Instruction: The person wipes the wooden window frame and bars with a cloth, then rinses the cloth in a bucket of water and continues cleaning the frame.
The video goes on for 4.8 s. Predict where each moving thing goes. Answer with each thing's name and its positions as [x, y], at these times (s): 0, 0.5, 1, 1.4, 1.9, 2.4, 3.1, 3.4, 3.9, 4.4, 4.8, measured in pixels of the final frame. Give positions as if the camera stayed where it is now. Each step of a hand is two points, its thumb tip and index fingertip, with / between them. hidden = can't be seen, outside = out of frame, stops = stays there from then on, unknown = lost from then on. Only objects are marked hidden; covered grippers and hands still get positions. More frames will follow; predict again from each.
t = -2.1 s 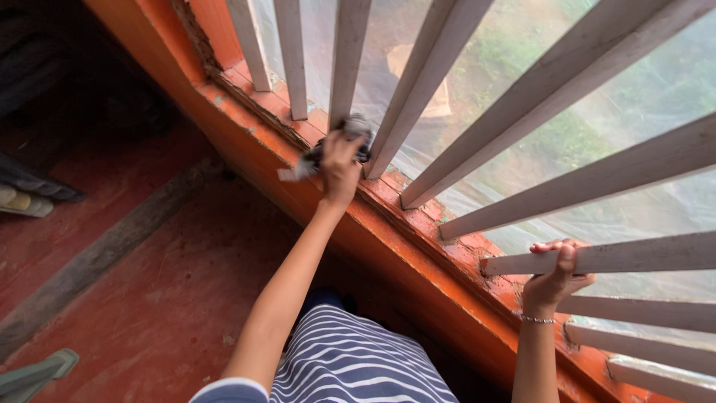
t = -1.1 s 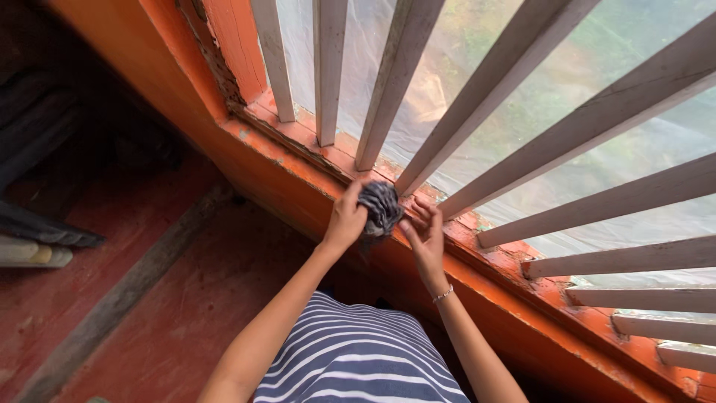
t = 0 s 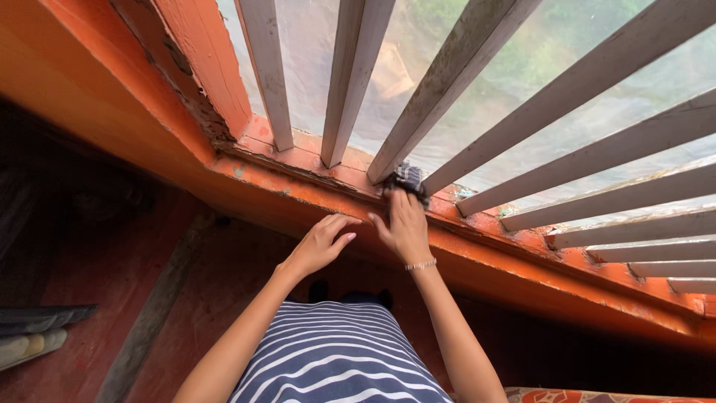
dark checkered cleaning cloth: [406, 182] [386, 245] [361, 210] [470, 255] [420, 234] [303, 183] [362, 180] [349, 184] [358, 182] [382, 209] [408, 210]
left hand: [351, 238]/[355, 225] [366, 252]/[367, 235] [359, 237]/[360, 229] [359, 240]/[361, 233] [346, 239]/[349, 234] [280, 216]/[284, 212] [332, 226]/[336, 223] [338, 230]/[341, 228] [336, 230]/[338, 226] [322, 225]/[327, 221] [319, 231]/[324, 225]
right hand: [371, 216]/[388, 200] [400, 250]/[405, 236] [352, 240]/[360, 213] [472, 268]/[482, 253] [401, 239]/[415, 234] [323, 203]/[318, 189] [357, 209]/[365, 193] [356, 193]/[368, 171] [347, 212]/[367, 169] [391, 243]/[388, 210] [412, 233]/[419, 217]

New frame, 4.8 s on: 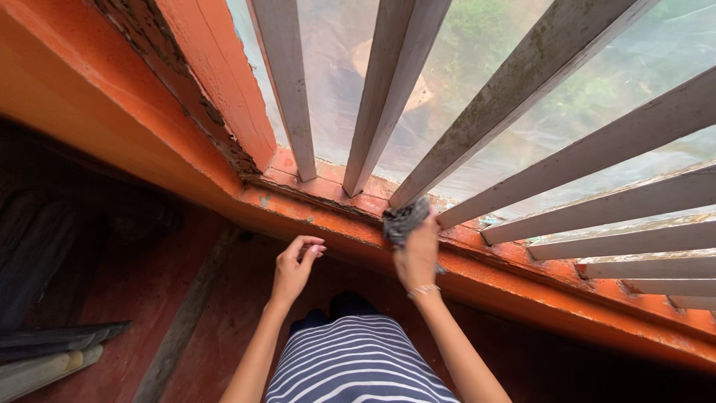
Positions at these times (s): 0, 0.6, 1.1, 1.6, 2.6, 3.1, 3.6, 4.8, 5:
dark checkered cleaning cloth: [404, 222] [329, 230] [323, 181] [326, 171] [287, 186] [296, 191] [288, 172] [301, 190] [309, 207]
left hand: [316, 245]/[321, 240] [331, 248]/[311, 216] [335, 194]/[334, 179] [332, 187]/[337, 165] [288, 194]/[291, 178] [283, 157]/[278, 130] [279, 168]/[285, 143] [313, 199]/[302, 189] [305, 206]/[290, 187]
right hand: [409, 244]/[415, 229] [322, 257]/[328, 222] [406, 180]/[434, 158] [406, 162]/[410, 164] [405, 160]/[410, 162] [404, 157]/[409, 163] [405, 154]/[411, 160] [402, 150]/[408, 155] [400, 151]/[406, 154]

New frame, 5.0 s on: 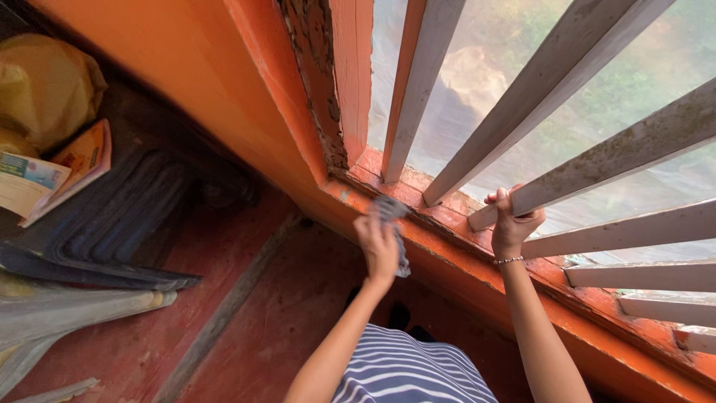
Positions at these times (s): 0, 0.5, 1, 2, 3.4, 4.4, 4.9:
dark checkered cleaning cloth: [390, 226] [394, 233] [480, 290] [507, 282] outside outside [460, 300]
left hand: [387, 224]/[376, 204] [408, 235]/[401, 222] [479, 278]/[478, 264] [423, 270]/[426, 266] [489, 361]/[491, 356] [483, 357]/[483, 352] [416, 349]/[424, 322]
right hand: [501, 188]/[506, 192] [499, 187]/[505, 190] [480, 229]/[504, 196] [479, 272]/[487, 280] outside [674, 401]/outside [442, 307]/[447, 301]

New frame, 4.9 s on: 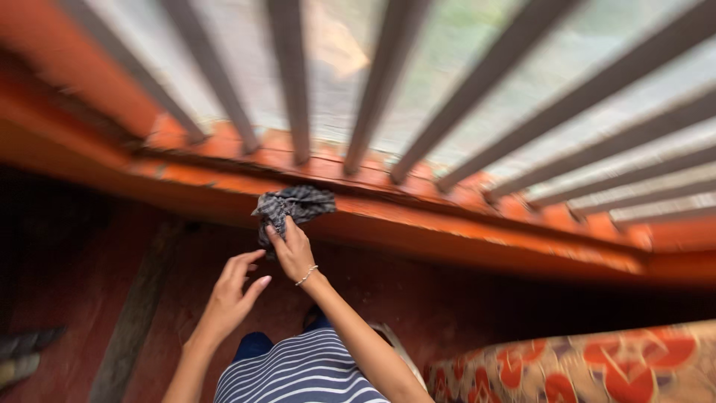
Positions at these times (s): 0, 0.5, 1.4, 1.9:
dark checkered cleaning cloth: [291, 209] outside outside outside
left hand: [269, 278]/[264, 250] outside outside outside
right hand: [276, 226]/[284, 218] outside outside outside

